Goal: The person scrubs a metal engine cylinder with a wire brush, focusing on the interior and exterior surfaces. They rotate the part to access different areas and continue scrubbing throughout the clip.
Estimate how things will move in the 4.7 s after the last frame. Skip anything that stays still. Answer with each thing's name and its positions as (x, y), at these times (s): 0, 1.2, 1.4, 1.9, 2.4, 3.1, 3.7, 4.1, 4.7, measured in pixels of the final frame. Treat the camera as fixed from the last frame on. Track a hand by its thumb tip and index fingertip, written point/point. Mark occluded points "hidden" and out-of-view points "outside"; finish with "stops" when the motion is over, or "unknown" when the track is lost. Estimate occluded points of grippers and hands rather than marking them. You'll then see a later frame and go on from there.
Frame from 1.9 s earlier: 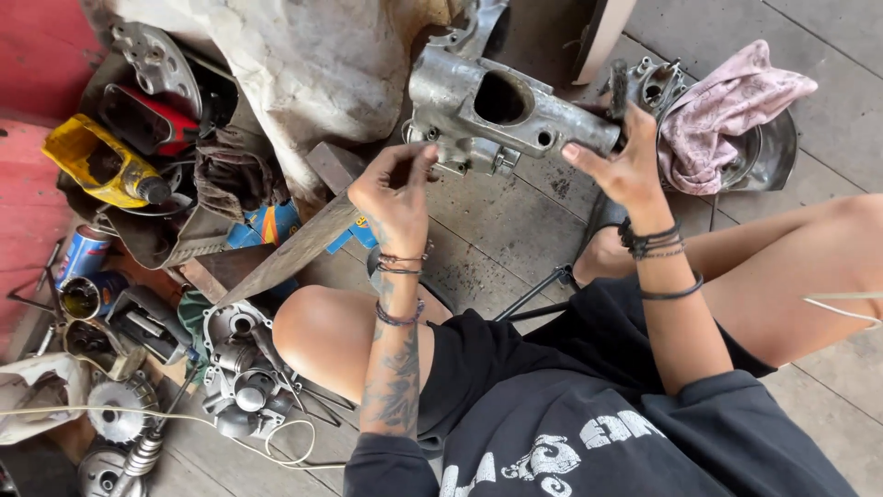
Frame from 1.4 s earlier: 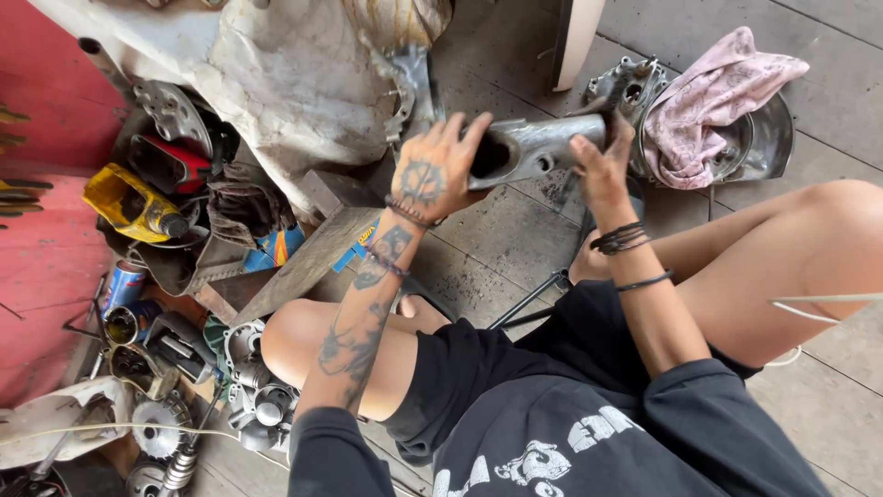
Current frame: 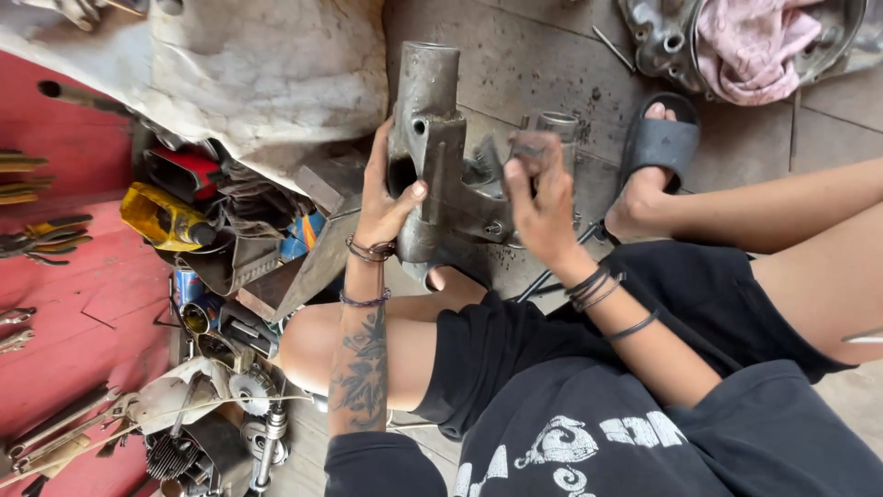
grey metal engine casing with cylindrical tube: (435, 173) (444, 162) (443, 165) (450, 178) (460, 172) (477, 178) stops
black-handled wire brush: (505, 166) (486, 151) (478, 184) (476, 172) (506, 133) (563, 147) (554, 147) (535, 155) (563, 121)
left hand: (427, 194)/(396, 121) (440, 183)/(402, 104) (437, 178)/(399, 101) (434, 162)/(416, 103) (476, 190)/(427, 107) (502, 206)/(450, 112) (501, 200)/(446, 109) (511, 212)/(458, 125) (499, 202)/(448, 117)
right hand: (520, 159)/(511, 132) (476, 162)/(481, 152) (470, 178)/(475, 178) (478, 158)/(487, 165) (486, 138)/(498, 126) (535, 146)/(541, 142) (516, 149)/(532, 158) (500, 150)/(512, 145) (516, 138)/(528, 129)

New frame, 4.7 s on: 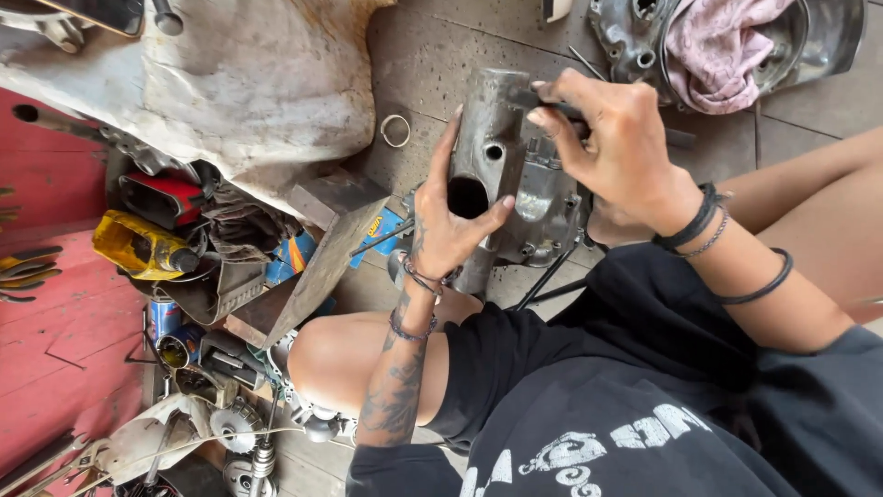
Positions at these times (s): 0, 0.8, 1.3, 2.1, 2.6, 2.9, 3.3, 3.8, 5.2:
grey metal engine casing with cylindrical tube: (490, 177) (503, 191) (515, 190) (506, 183) (505, 183) (503, 181) (498, 187) (497, 179) (513, 192)
black-handled wire brush: (573, 116) (581, 144) (592, 157) (580, 163) (585, 151) (587, 142) (584, 166) (577, 149) (606, 140)
left hand: (511, 198)/(455, 117) (527, 212)/(472, 124) (535, 216)/(483, 125) (531, 215)/(476, 119) (531, 212)/(476, 120) (530, 211)/(473, 120) (523, 216)/(463, 123) (517, 211)/(460, 119) (535, 223)/(486, 129)
right hand: (529, 133)/(536, 126) (548, 156)/(569, 146) (559, 164)/(563, 140) (546, 155)/(559, 162) (556, 148)/(569, 143) (551, 142)/(574, 148) (544, 156)/(568, 162) (537, 151)/(562, 157) (538, 164)/(571, 147)

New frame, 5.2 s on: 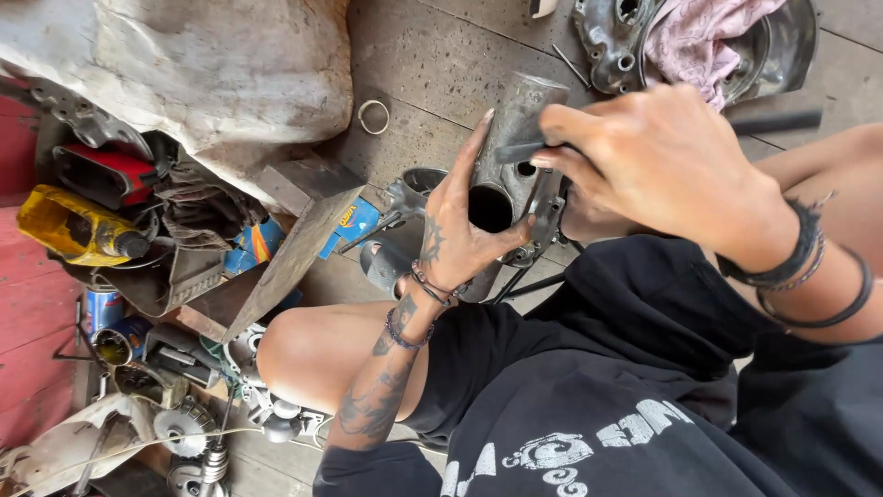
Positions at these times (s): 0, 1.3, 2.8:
black-handled wire brush: (607, 138) (586, 156) (590, 188)
left hand: (530, 219)/(487, 121) (524, 226)/(473, 124) (541, 236)/(493, 132)
right hand: (538, 159)/(571, 143) (551, 172)/(572, 165) (557, 180)/(571, 185)

